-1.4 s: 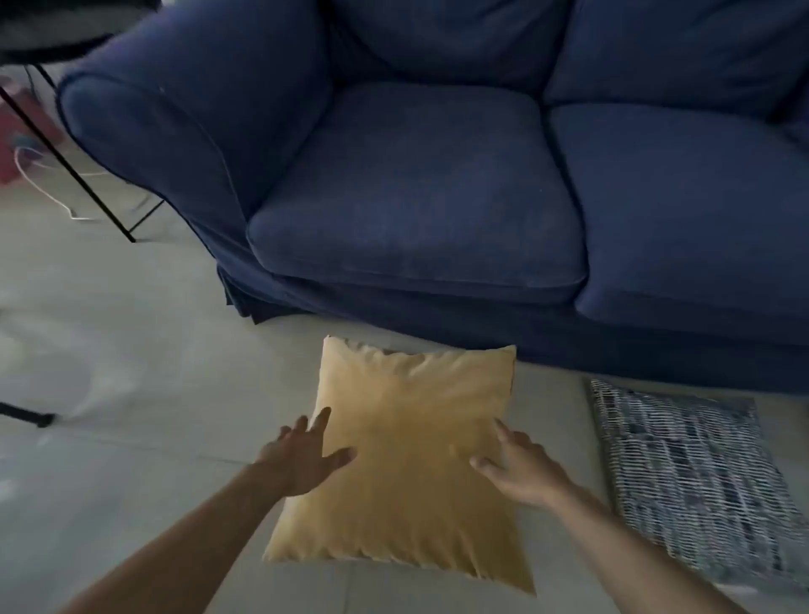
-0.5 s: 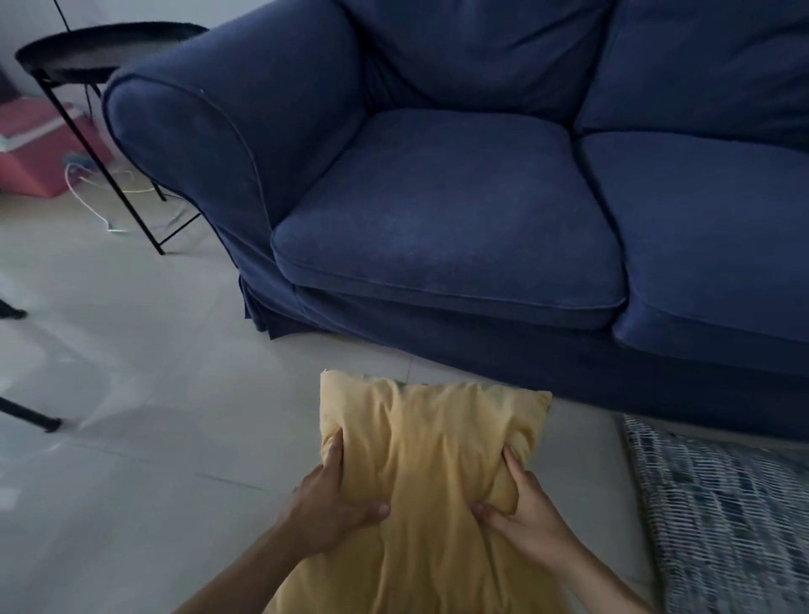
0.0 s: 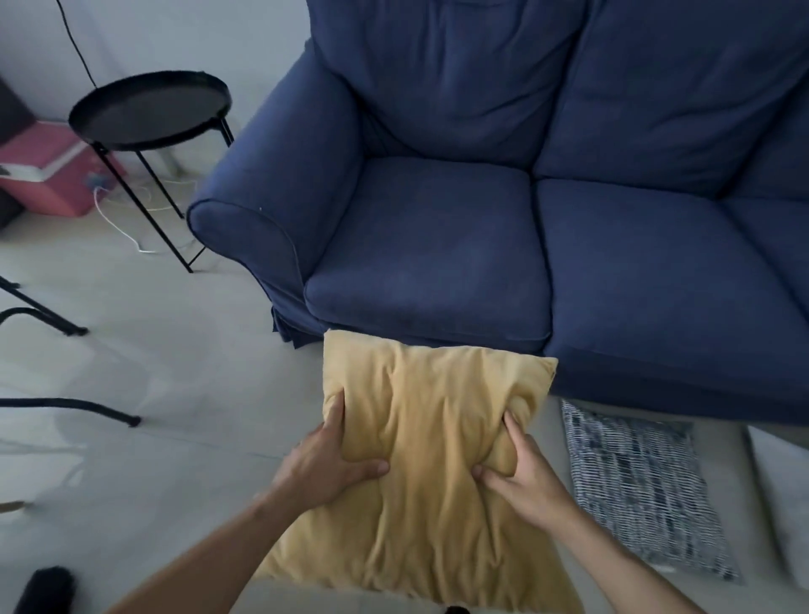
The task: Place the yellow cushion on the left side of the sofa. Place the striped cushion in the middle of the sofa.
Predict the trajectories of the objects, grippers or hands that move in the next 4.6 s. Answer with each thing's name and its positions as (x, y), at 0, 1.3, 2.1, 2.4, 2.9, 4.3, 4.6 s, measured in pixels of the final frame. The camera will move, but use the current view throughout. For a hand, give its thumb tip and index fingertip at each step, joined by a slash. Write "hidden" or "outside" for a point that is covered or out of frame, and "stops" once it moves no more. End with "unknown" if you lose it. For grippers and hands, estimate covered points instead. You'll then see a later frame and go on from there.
yellow cushion: (427, 468) (466, 131) (436, 135) stops
black and white striped cushion: (642, 487) (642, 487) (642, 487) (642, 487) (642, 487) (628, 501) (642, 521)
left hand: (396, 466)/(340, 384) (451, 93)/(405, 28) (434, 110)/(408, 64) (515, 122)/(492, 77) (691, 257)/(656, 207) (642, 496)/(599, 436) (661, 516)/(622, 446)
right hand: (471, 466)/(508, 408) (503, 102)/(542, 59) (527, 128)/(551, 87) (631, 143)/(650, 112) outside (685, 506)/(692, 467) (715, 530)/(722, 482)

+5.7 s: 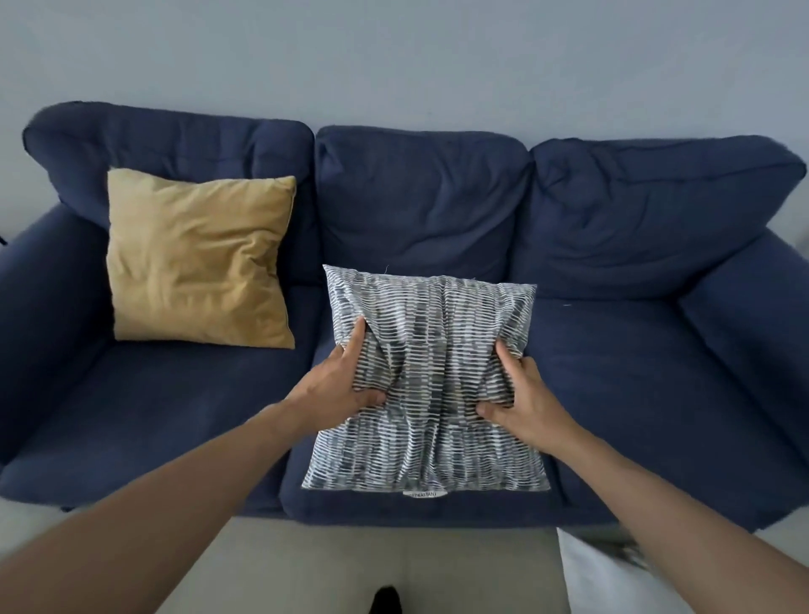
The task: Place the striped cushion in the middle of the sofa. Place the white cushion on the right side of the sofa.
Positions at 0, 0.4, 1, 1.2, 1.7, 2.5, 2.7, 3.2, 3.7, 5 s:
black and white striped cushion: (430, 386) (413, 276) (408, 265) (482, 242) stops
white cushion: (613, 582) (613, 582) (613, 582) (613, 582) (613, 582) (613, 582) outside outside outside (636, 282)
left hand: (389, 392)/(362, 311) (380, 295)/(364, 238) (367, 281)/(353, 243) (394, 290)/(379, 255) (570, 406)/(547, 359) outside/(631, 573) outside/(602, 575) outside/(628, 588) outside/(697, 586) (607, 293)/(616, 238)
right hand: (474, 405)/(499, 338) (447, 300)/(465, 253) (451, 283)/(462, 250) (478, 293)/(488, 265) (669, 408)/(665, 372) outside outside outside outside (686, 298)/(716, 257)

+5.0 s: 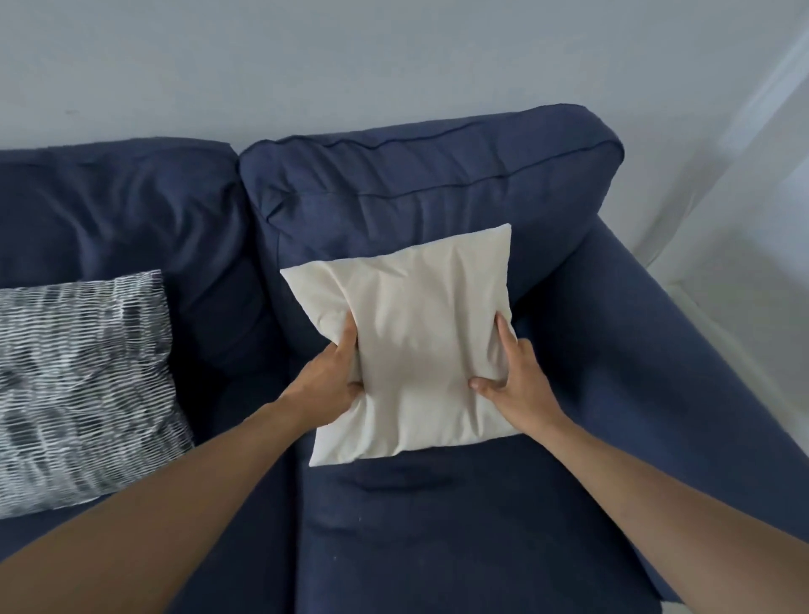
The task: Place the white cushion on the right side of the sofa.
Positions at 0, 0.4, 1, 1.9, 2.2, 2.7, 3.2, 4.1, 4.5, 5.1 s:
left hand: (358, 389)/(356, 305) (346, 378)/(330, 306) (318, 280)/(304, 282) (333, 266)/(323, 283) (321, 259)/(309, 289) (377, 255)/(361, 231) (355, 282)/(324, 257) (439, 356)/(406, 304) (390, 361)/(344, 312) (386, 407)/(346, 351)
right hand: (471, 378)/(503, 312) (464, 374)/(491, 317) (489, 264)/(501, 257) (485, 239)/(496, 256) (499, 245)/(511, 267) (457, 271)/(460, 237) (479, 271)/(501, 239) (434, 351)/(439, 308) (463, 347)/(482, 304) (476, 394)/(489, 339)

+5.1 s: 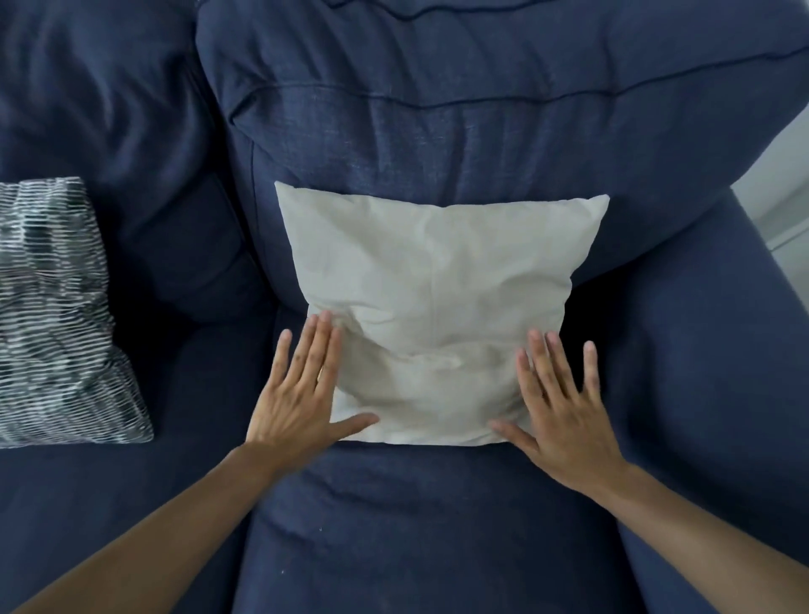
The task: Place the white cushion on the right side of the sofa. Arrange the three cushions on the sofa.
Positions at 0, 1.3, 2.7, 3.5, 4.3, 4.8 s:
black and white striped cushion: (53, 317) (53, 317) (1, 331) outside stops
left hand: (372, 406)/(329, 325) (49, 228)/(59, 191) outside outside outside outside
right hand: (495, 411)/(528, 342) (264, 193)/(288, 191) (88, 216)/(90, 199) outside outside (13, 284)/(62, 241)

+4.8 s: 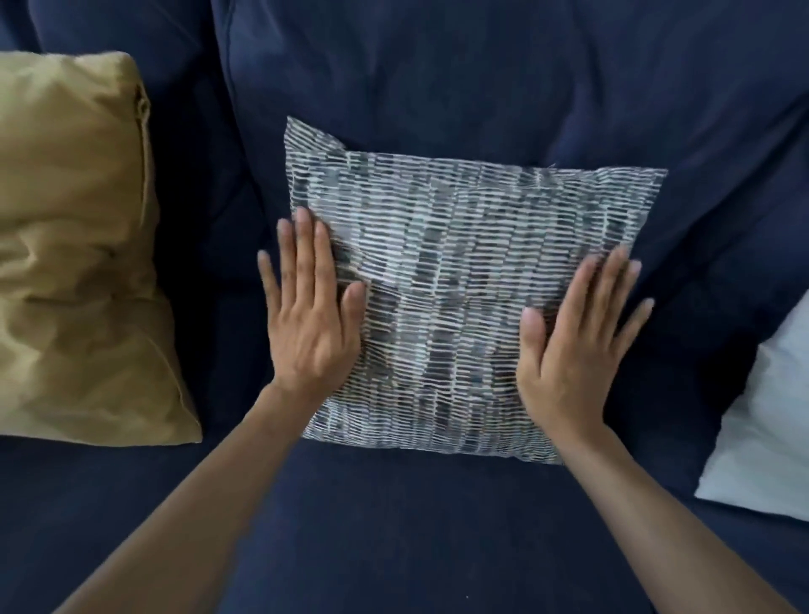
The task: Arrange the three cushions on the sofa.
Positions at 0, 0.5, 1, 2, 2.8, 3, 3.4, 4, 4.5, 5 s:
yellow cushion: (69, 253) (69, 253) (69, 253) (69, 253) (69, 253) (69, 253) (69, 253) (69, 253) (69, 253) outside
left hand: (348, 278)/(309, 228) (378, 341)/(343, 292) (418, 371)/(377, 326) (372, 219)/(336, 153) (223, 298)/(233, 253) outside/(20, 364) outside outside outside outside
right hand: (538, 303)/(604, 263) (475, 366)/(514, 316) (439, 403)/(474, 353) (528, 244)/(568, 187) (494, 295)/(507, 252) (403, 348)/(424, 280) (85, 311)/(208, 221) outside outside (21, 75)/(69, 38)

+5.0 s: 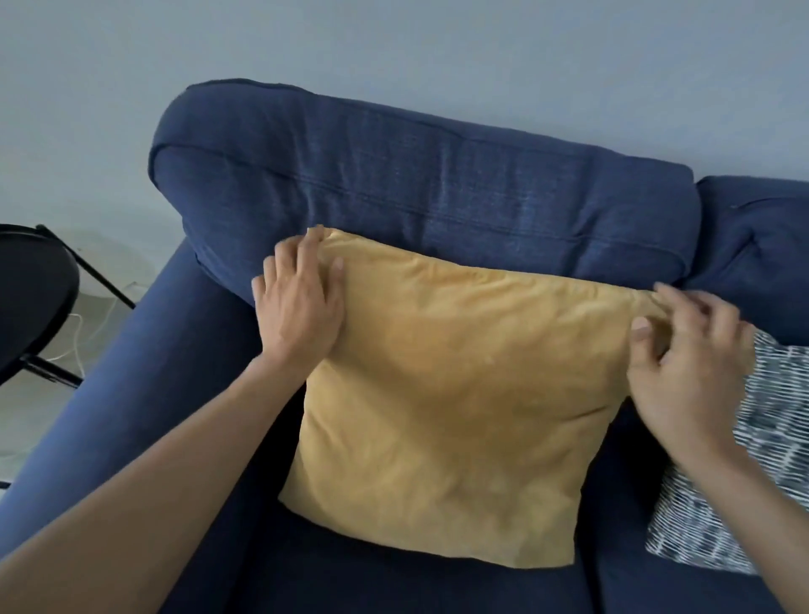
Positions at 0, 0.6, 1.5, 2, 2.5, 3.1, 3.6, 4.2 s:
left hand: (339, 261)/(319, 235) (327, 235)/(318, 236) (355, 313)/(329, 266) (377, 383)/(355, 338) (392, 455)/(358, 412) (453, 368)/(450, 318) (371, 297)/(350, 249) (362, 296)/(338, 253)
right hand: (639, 321)/(659, 293) (623, 291)/(612, 280) (564, 337)/(624, 299) (487, 411)/(526, 363) (431, 493)/(455, 444) (454, 382)/(458, 333) (514, 337)/(546, 289) (571, 321)/(586, 288)

